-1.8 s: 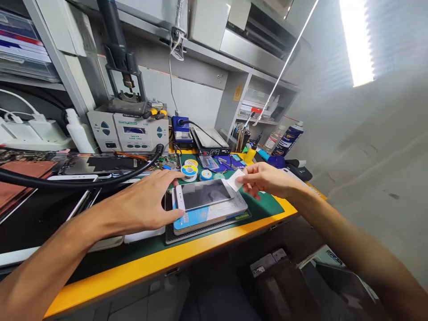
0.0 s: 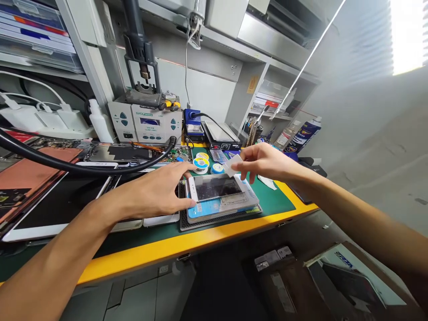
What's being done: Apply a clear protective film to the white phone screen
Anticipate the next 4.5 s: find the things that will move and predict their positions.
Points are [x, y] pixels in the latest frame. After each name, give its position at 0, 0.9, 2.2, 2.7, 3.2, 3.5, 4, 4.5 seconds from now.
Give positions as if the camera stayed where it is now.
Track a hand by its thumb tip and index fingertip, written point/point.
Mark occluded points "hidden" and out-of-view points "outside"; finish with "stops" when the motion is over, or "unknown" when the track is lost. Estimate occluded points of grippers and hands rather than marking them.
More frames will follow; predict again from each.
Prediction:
small white square sticker: [232, 166] [234, 180] [217, 158] [239, 180] [237, 174] [227, 175] [201, 177] [223, 156]
left hand: [196, 199]/[198, 171] [197, 199]/[199, 171] [197, 200]/[196, 170] [197, 201]/[189, 183] stops
right hand: [229, 170]/[238, 175] [243, 180]/[238, 184] [221, 162]/[216, 163] [234, 178]/[242, 181] [233, 172]/[243, 175] [225, 173]/[234, 176] [200, 176]/[208, 179] [217, 153]/[224, 156]

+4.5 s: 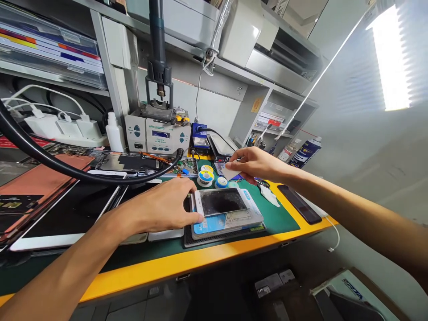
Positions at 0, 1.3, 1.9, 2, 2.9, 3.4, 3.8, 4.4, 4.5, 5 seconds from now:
small white square sticker: [230, 171] [234, 190] [238, 186] [238, 186] [244, 184] [244, 191] [245, 198] [229, 202] [223, 203] [206, 202]
left hand: [204, 216]/[197, 197] [206, 214]/[205, 178] [206, 215]/[202, 183] [206, 214]/[202, 183] [208, 215]/[203, 181] [206, 215]/[202, 182] [206, 215]/[203, 183] [207, 216]/[205, 185] [207, 217]/[206, 185] [207, 217]/[209, 187]
right hand: [225, 168]/[231, 171] [240, 196]/[236, 195] [241, 187]/[237, 186] [239, 188]/[235, 187] [246, 186]/[242, 183] [245, 193]/[244, 192] [246, 200]/[252, 198] [231, 204]/[238, 202] [226, 205]/[233, 203] [209, 203]/[217, 200]

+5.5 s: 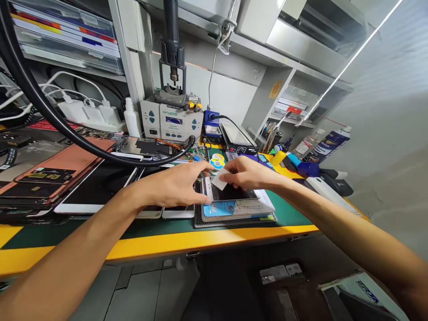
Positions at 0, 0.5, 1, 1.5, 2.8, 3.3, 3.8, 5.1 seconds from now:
small white square sticker: [220, 179] [224, 178] [211, 181] [216, 187] [221, 186] [213, 184] [214, 183] [225, 184]
right hand: [220, 179]/[231, 183] [229, 179]/[230, 185] [229, 187]/[218, 188] [236, 193]/[220, 193] [235, 186]/[224, 192] [227, 180]/[217, 187] [225, 179]/[215, 187] [224, 183]/[230, 190]

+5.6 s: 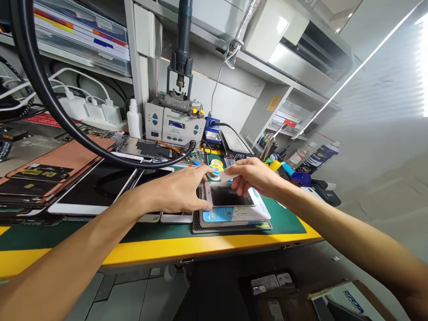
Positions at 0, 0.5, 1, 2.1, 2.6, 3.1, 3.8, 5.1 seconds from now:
small white square sticker: [227, 175] [234, 176] [240, 177] [264, 182] [253, 181] [263, 195] [246, 199] [222, 187]
right hand: [225, 173]/[232, 179] [248, 206]/[235, 202] [246, 181]/[240, 183] [268, 184]/[259, 184] [253, 181]/[251, 182] [261, 191]/[261, 193] [247, 193]/[256, 199] [227, 181]/[231, 186]

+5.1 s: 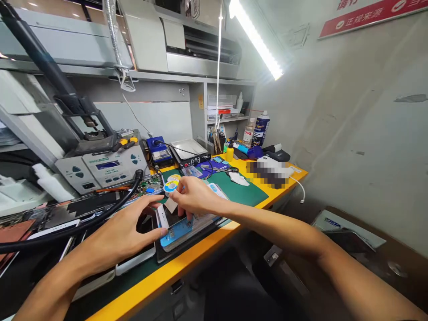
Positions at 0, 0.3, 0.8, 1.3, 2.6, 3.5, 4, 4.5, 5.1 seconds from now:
small white square sticker: [171, 204] [205, 188] [169, 200] [210, 181] [178, 215] [185, 208] [205, 199] [198, 193] [190, 185]
right hand: [175, 196]/[180, 199] [207, 184]/[210, 186] [170, 200]/[173, 211] [205, 179]/[213, 178] [187, 219]/[189, 225] [199, 211]/[195, 215] [214, 197]/[205, 197] unknown

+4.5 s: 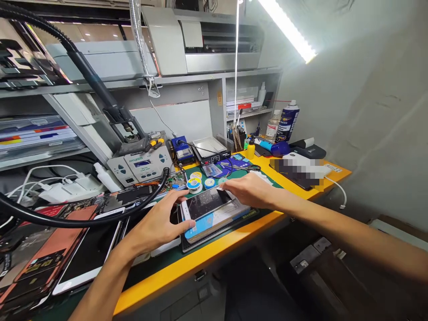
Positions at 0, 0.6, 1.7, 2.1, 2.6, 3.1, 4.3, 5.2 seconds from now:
small white square sticker: [218, 192] [213, 185] [215, 191] [202, 203] [198, 206] [194, 212] [239, 169] [239, 169]
left hand: [194, 221]/[190, 193] [197, 220]/[191, 193] [195, 222]/[185, 195] [195, 225]/[187, 195] [192, 230]/[190, 194] [192, 229]/[188, 196] [189, 221]/[185, 198] [185, 211]/[183, 199]

